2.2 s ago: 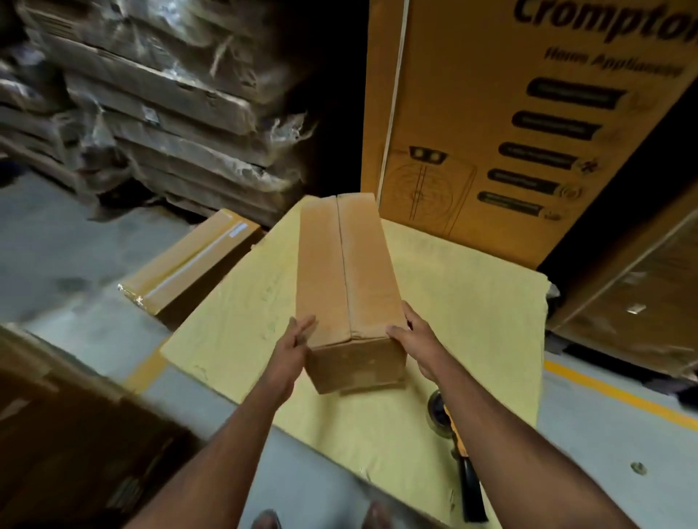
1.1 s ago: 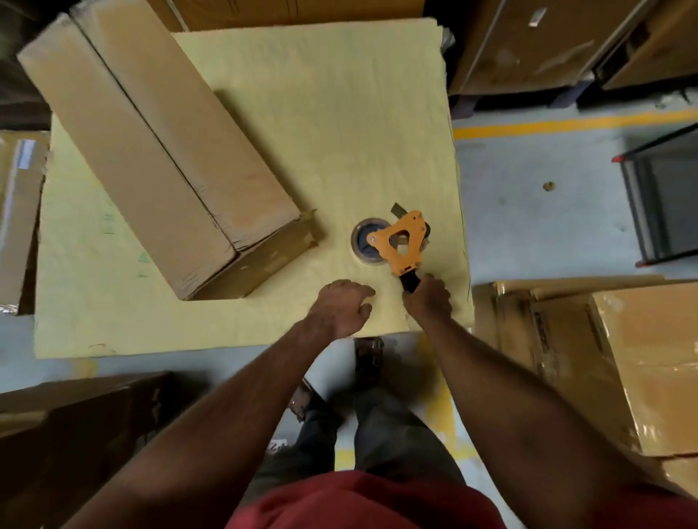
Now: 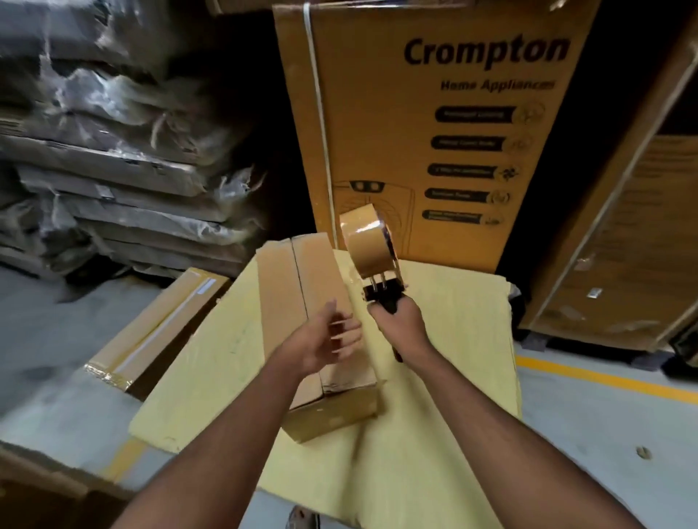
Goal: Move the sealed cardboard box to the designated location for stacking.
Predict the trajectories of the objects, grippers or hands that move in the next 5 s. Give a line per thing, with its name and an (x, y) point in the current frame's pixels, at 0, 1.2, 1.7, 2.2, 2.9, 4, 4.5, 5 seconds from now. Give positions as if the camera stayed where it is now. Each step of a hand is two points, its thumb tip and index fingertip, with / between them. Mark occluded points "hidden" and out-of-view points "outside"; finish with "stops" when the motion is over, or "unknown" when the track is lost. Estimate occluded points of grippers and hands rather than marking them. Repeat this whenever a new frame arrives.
long brown cardboard box: (310, 327) (310, 327) (310, 327) (310, 327) (310, 327) (315, 314) (312, 314) (316, 329)
orange and black tape dispenser: (375, 262) (201, 141) (195, 143) (202, 144) (216, 160) (239, 192) (237, 191) (235, 212)
left hand: (337, 300)/(354, 318) (275, 224)/(273, 223) (280, 228)/(287, 240) (274, 192)/(288, 217) (287, 239)/(287, 236) (297, 234)/(289, 237) (292, 231)/(286, 231) (296, 249)/(283, 247)
right hand: (371, 305)/(373, 311) (296, 226)/(292, 228) (297, 230)/(291, 232) (302, 233)/(296, 234) (293, 256)/(301, 266) (295, 282)/(304, 295) (294, 282)/(301, 294) (298, 302)/(303, 313)

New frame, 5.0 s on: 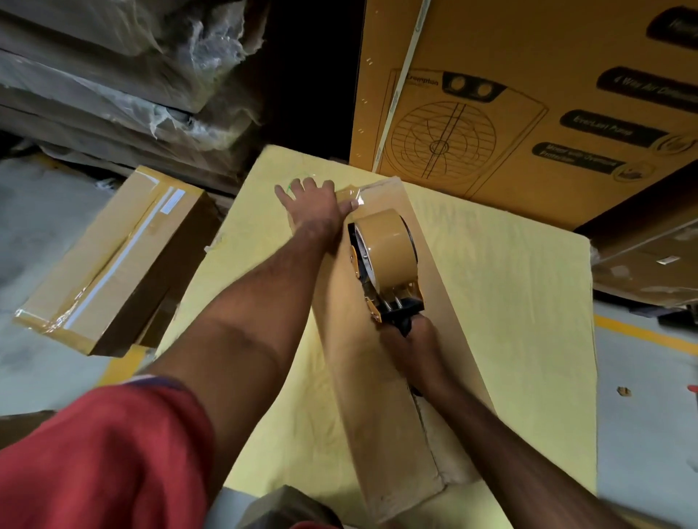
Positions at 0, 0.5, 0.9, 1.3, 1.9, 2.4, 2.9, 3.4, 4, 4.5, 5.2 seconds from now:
long brown cardboard box: (386, 338) (384, 331) (381, 326) (378, 320) (378, 320) (368, 326) (370, 327) (374, 336) (377, 343) (386, 333) (385, 332)
orange and black tape dispenser: (387, 273) (396, 303) (398, 311) (417, 358) (444, 417) (451, 463) (467, 504) outside outside outside (451, 516)
left hand: (352, 202)/(324, 190) (372, 261)/(344, 201) (367, 266)/(351, 211) (376, 307)/(360, 249) (387, 325)/(363, 277) (383, 368)/(367, 317) (402, 411)/(387, 362) (411, 445)/(413, 399) (431, 518)/(421, 465) (421, 492)/(437, 447) (421, 493)/(439, 446)
right hand: (382, 324)/(387, 337) (390, 355)/(397, 369) (395, 368)/(405, 383) (413, 419)/(420, 433) (445, 496)/(444, 493) outside outside outside outside outside outside

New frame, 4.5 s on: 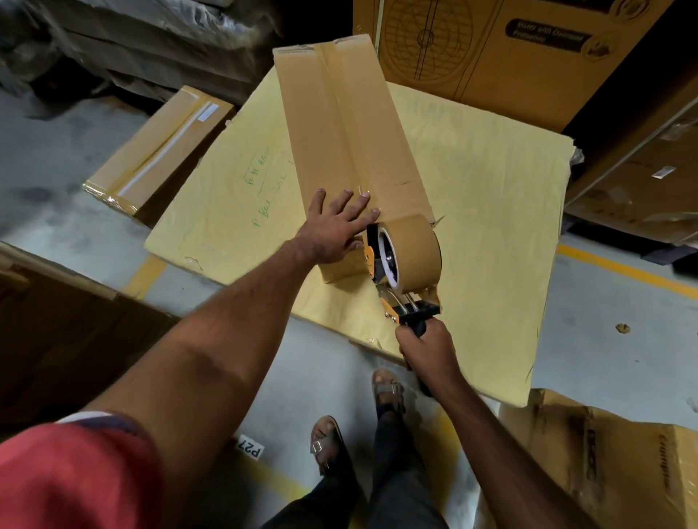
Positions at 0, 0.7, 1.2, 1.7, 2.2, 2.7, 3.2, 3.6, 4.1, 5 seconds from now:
long brown cardboard box: (351, 147) (351, 146) (348, 143) (348, 148) (350, 150) (349, 144) (346, 144) (321, 162) (318, 168) (289, 196)
orange and black tape dispenser: (406, 273) (386, 277) (390, 294) (435, 299) (419, 300) (433, 291) (430, 276) (442, 241) (465, 216) (457, 118)
left hand: (360, 242)/(375, 208) (359, 243)/(376, 205) (345, 239)/(370, 204) (345, 247)/(351, 211) (362, 246)/(347, 221) (345, 247)/(373, 212) (366, 235)/(342, 191) (391, 250)/(387, 230) (394, 242)/(400, 186) (380, 119)/(415, 171)
right hand: (400, 331)/(407, 346) (373, 317)/(374, 321) (374, 339)/(373, 342) (415, 342)/(415, 348) (401, 341)/(403, 347) (418, 338)/(420, 343) (416, 324)/(422, 338) (425, 296)/(428, 311) (441, 272)/(438, 278) (440, 179)/(440, 180)

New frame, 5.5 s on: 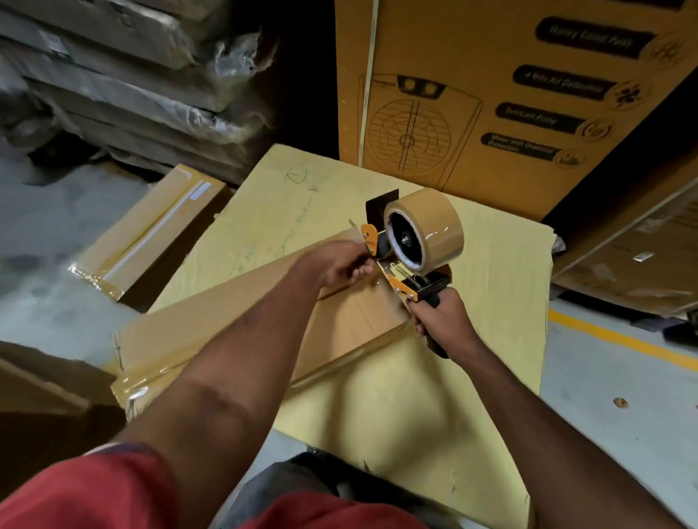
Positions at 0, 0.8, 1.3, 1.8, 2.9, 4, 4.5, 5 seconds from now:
long brown cardboard box: (267, 327) (267, 327) (267, 327) (288, 326) (274, 316) (283, 334) (290, 330) (293, 327)
orange and black tape dispenser: (417, 249) (388, 251) (392, 261) (396, 258) (448, 312) (472, 389) (452, 377) (442, 372)
left hand: (373, 251)/(373, 259) (343, 195)/(337, 208) (346, 209)/(339, 220) (353, 232)/(344, 242) (374, 237)/(349, 223) (406, 309)/(379, 273) (405, 307)/(378, 271) (414, 331)/(380, 277)
right hand: (410, 304)/(412, 315) (405, 325)/(411, 337) (409, 329)/(415, 341) (407, 324)/(411, 333) (427, 367)/(432, 373) (445, 421)/(451, 415) (431, 411)/(436, 407) (416, 399)/(424, 391)

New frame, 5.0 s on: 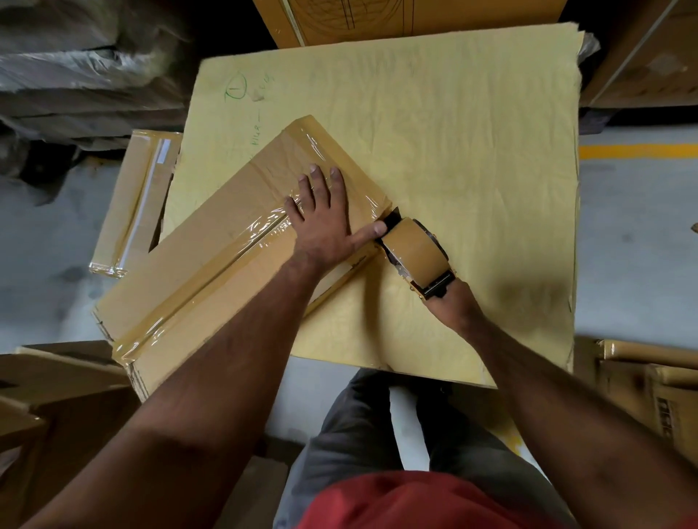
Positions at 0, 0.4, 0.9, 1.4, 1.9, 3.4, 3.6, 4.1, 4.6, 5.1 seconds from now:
long brown cardboard box: (240, 260) (239, 253) (236, 262) (236, 272) (230, 273) (223, 275) (224, 272) (230, 272) (223, 254) (203, 219)
orange and black tape dispenser: (414, 257) (413, 253) (452, 276) (493, 280) (407, 249) stops
left hand: (383, 222)/(330, 171) (387, 220)/(335, 171) (368, 237)/(327, 169) (419, 309)/(442, 272) (362, 263)/(345, 207) (352, 237)/(309, 193) (350, 237)/(309, 194) (351, 240)/(310, 195) (334, 253)/(306, 201) (307, 233)/(286, 177)
right hand: (418, 293)/(429, 283) (415, 295)/(420, 284) (440, 309)/(446, 314) (492, 334)/(503, 317) (432, 269)/(438, 251) (297, 184)/(307, 156) (266, 155)/(280, 129) (256, 88)/(289, 127) (318, 93)/(294, 149) (374, 168)/(352, 183)

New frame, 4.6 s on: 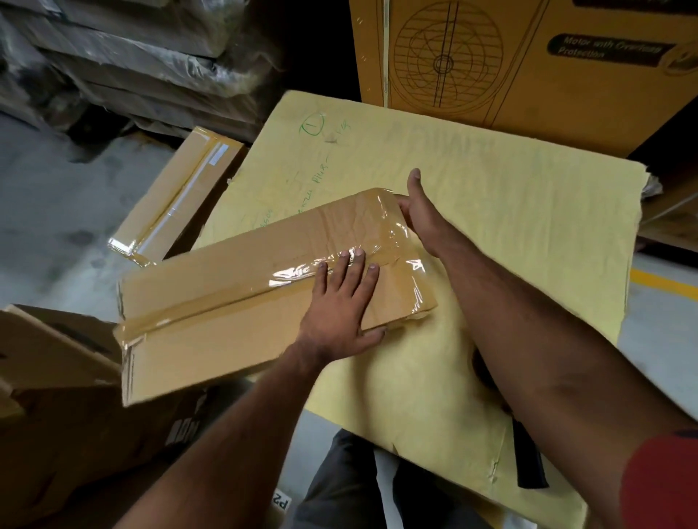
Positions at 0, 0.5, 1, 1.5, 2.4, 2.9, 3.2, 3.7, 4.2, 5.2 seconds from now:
long brown cardboard box: (273, 294) (263, 254) (265, 252) (264, 251) (253, 256) (254, 255) (252, 254) (253, 256) (255, 253) (260, 247)
left hand: (384, 327)/(370, 266) (363, 299)/(355, 238) (368, 294)/(355, 232) (366, 289)/(353, 229) (364, 289)/(351, 229) (365, 287)/(352, 229) (365, 287)/(351, 227) (364, 287)/(350, 230) (364, 287)/(352, 228) (367, 296)/(359, 234)
right hand: (413, 173)/(370, 212) (449, 260)/(417, 261) (373, 296)/(392, 275) (385, 290)/(389, 273) (391, 264)/(409, 231) (370, 222)/(382, 212) (367, 192)/(380, 176) (349, 176)/(370, 165) (352, 138)/(366, 153) (385, 248)/(396, 223)

